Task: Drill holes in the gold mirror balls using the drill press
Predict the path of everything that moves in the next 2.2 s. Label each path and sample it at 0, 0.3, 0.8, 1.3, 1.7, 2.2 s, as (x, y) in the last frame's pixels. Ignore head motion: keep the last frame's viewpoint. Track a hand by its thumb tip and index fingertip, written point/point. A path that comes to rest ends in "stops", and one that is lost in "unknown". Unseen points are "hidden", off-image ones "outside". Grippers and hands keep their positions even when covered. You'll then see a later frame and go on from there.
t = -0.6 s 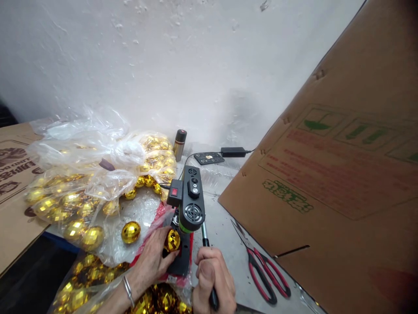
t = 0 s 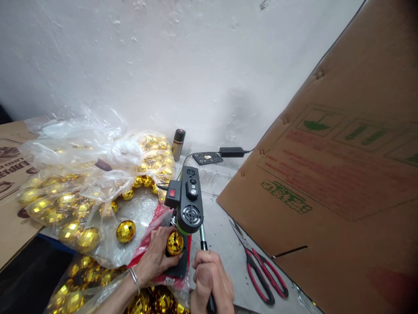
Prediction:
drill press lever with black grip: (204, 248) (203, 249) (202, 248) (202, 249) (203, 249) (192, 251)
right hand: (204, 265)/(191, 284) (205, 274)/(189, 286) (205, 274)/(190, 285) (203, 276)/(188, 281) (203, 275)/(189, 280) (188, 274)/(181, 276)

